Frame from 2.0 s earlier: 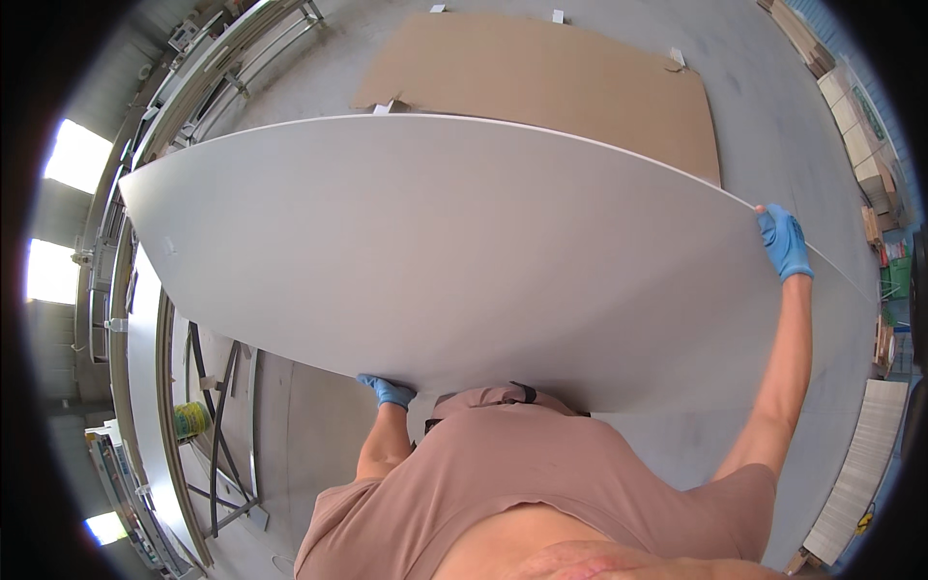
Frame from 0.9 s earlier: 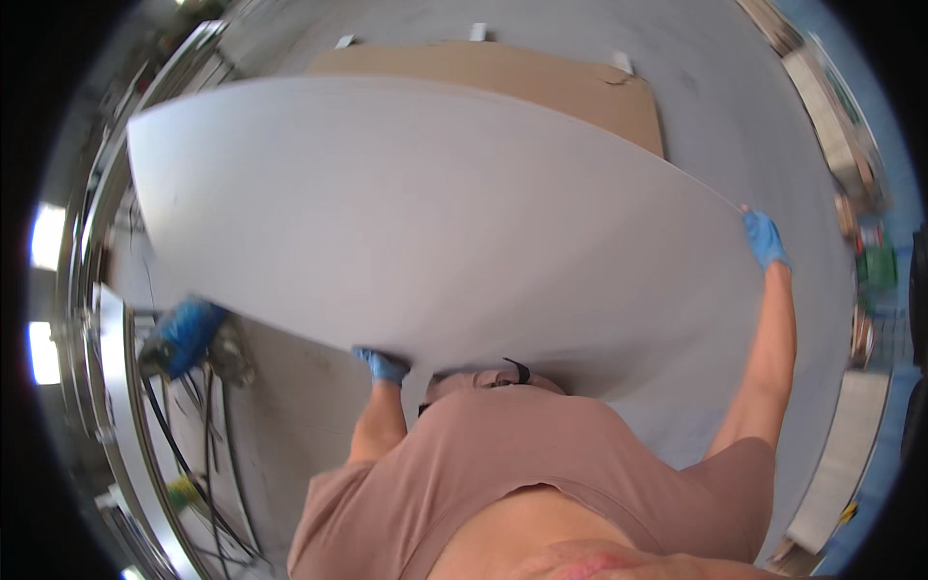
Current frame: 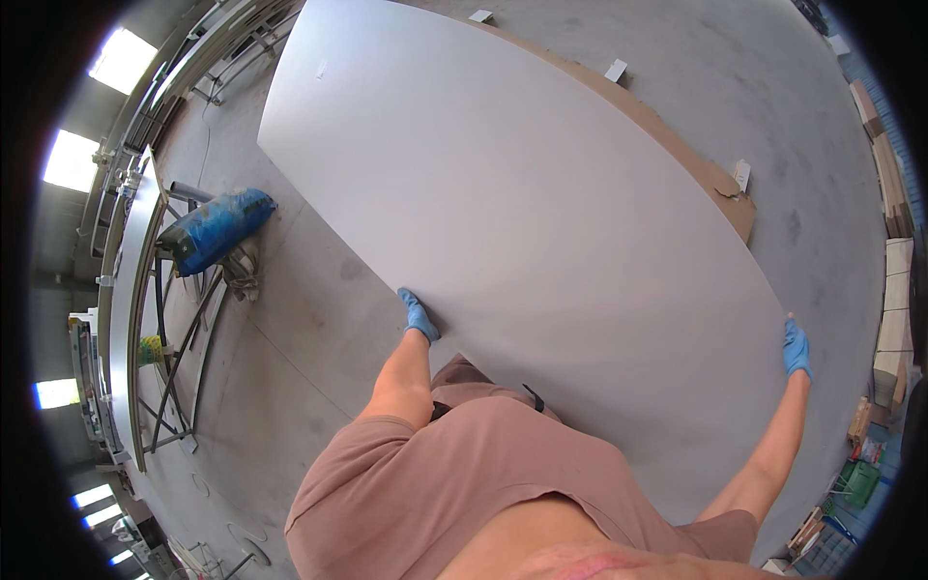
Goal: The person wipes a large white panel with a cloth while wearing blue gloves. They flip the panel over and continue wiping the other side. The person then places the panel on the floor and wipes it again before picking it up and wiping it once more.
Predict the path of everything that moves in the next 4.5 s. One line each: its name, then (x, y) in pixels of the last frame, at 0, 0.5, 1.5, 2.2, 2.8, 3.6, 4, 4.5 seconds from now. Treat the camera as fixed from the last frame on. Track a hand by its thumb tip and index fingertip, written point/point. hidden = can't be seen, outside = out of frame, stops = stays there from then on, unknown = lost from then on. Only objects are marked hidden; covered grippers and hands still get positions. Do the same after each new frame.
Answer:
large white panel: (558, 246) (519, 342) (472, 512) outside outside (397, 572) (403, 579) outside
left hand: (401, 286)/(428, 301) (368, 361)/(395, 373) (333, 485)/(357, 488) (300, 541)/(313, 542) (281, 539)/(290, 538) (312, 521)/(314, 520) (311, 525)/(322, 522) (340, 563)/(359, 560)
right hand: (789, 314)/(788, 340) (754, 409)/(749, 428) (666, 559)/(669, 566) outside outside outside outside outside

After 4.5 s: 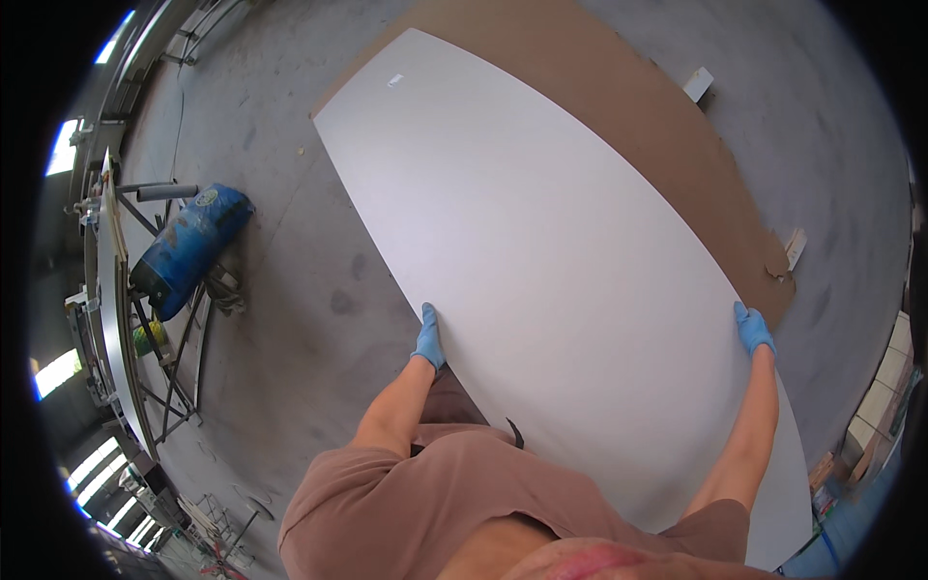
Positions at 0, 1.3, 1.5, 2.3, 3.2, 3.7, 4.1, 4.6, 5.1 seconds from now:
large white panel: (551, 275) (638, 190) (653, 201) (635, 221) (636, 218) (577, 180) (577, 185) (567, 179) (556, 177)
left hand: (426, 305)/(449, 310) (523, 237)/(532, 248) (523, 234)/(533, 245) (512, 238)/(518, 246) (508, 235)/(519, 238) (508, 247)/(514, 252) (495, 237)/(501, 243) (494, 234)/(497, 244) (486, 236)/(495, 248)
right hand: (739, 303)/(747, 316) (767, 191)/(773, 214) (760, 179)/(768, 200) (715, 192)/(725, 203) (712, 181)/(722, 191) (713, 193)/(724, 207) (698, 183)/(706, 200) (692, 178)/(703, 197) (690, 179)/(703, 197)

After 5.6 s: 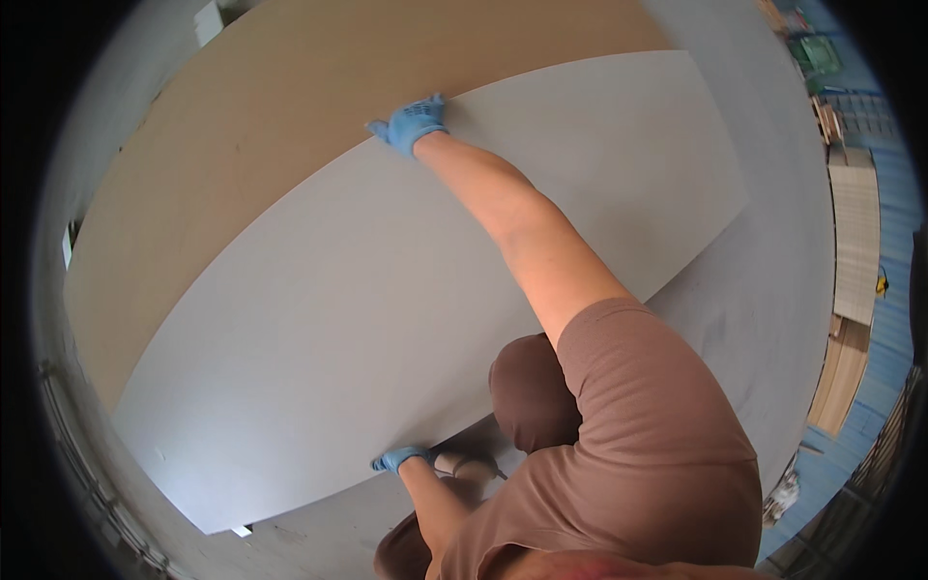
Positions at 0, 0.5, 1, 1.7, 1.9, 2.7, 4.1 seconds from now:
large white panel: (428, 283) (425, 274) (347, 315) (331, 325) (332, 315) (330, 317) (445, 244)
left hand: (367, 450)/(382, 426) (367, 448)/(383, 424) (374, 448)/(396, 425) (378, 444)/(407, 427) (381, 438)/(410, 422) (367, 448)/(400, 430) (349, 428)/(366, 411)
right hand: (363, 116)/(389, 92) (544, 189)/(559, 165) (634, 263)/(633, 275) (637, 268)/(626, 279) (630, 297)/(638, 284) (627, 290)/(632, 276) (591, 258)/(579, 261)

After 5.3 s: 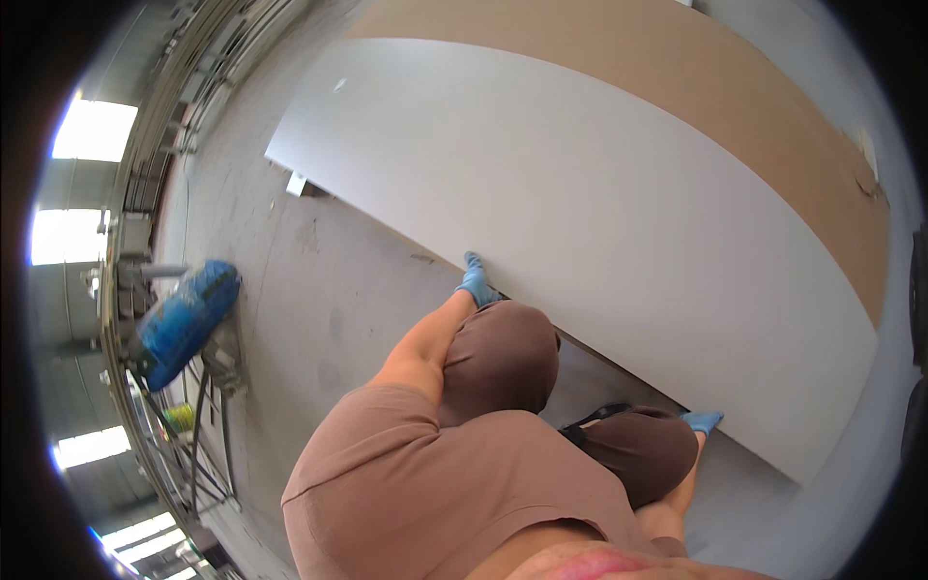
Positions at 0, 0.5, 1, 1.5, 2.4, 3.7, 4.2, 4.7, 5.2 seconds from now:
large white panel: (587, 203) (581, 192) (586, 207) (627, 246) (702, 290) (669, 215) (665, 182) stops
left hand: (460, 253)/(476, 258) (464, 241)/(478, 248) (470, 247)/(481, 255) (488, 267)/(498, 277) (476, 339)/(473, 330) (502, 257)/(500, 257) (490, 267)/(491, 267) (439, 225)/(421, 198) (423, 222)/(422, 213)
right hand: (718, 416)/(706, 402) (707, 439)/(696, 427) (712, 430)/(700, 418) (714, 415)/(704, 400) (713, 395)/(704, 381) (732, 406)/(705, 414) (759, 338)/(738, 361) (790, 191)/(774, 182) (509, 174)/(487, 176)

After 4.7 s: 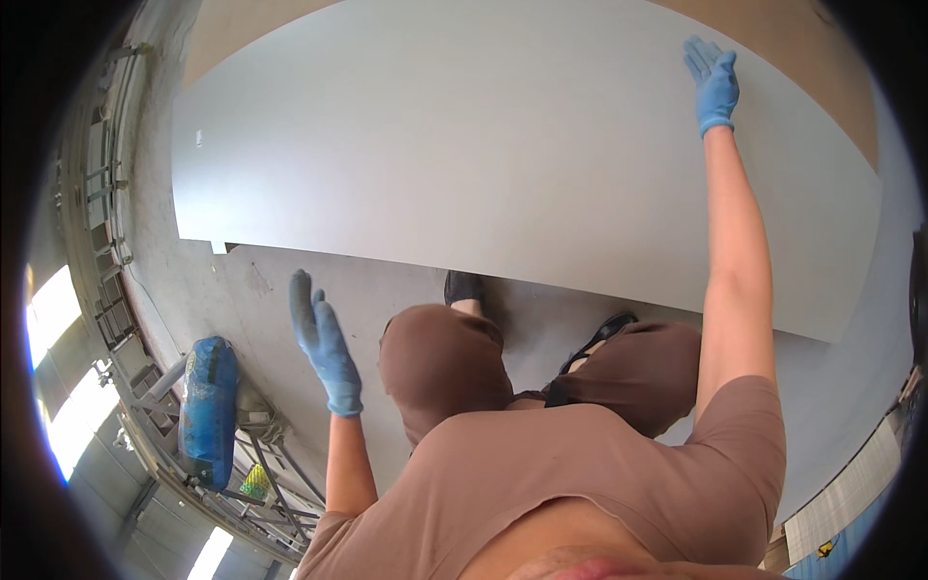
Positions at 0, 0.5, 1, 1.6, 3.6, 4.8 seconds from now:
left hand: (322, 306)/(296, 281) (315, 295)/(313, 276) (277, 269)/(288, 235) (272, 261)/(289, 227) (429, 402)/(425, 306) outside
right hand: (732, 50)/(706, 39) (379, 170)/(360, 181) (537, 30)/(495, 18) (396, 6)/(368, 33) (543, 352)/(461, 283) unknown

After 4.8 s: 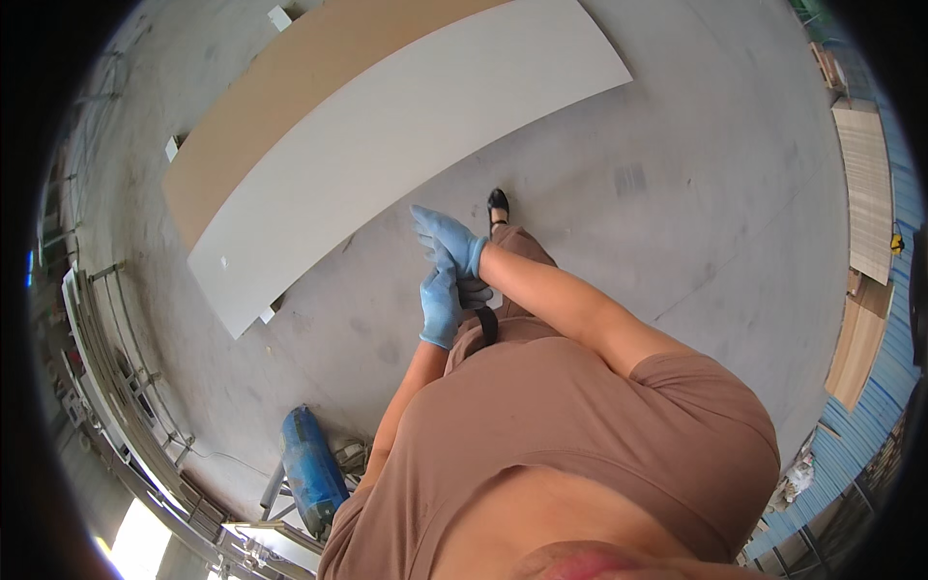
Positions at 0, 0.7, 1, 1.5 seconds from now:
left hand: (444, 256)/(468, 272) (573, 328)/(590, 342) (549, 357)/(569, 366) (387, 425)/(400, 416)
right hand: (416, 207)/(417, 215) (532, 291)/(515, 299) (501, 318)/(493, 319) (422, 353)/(432, 350)

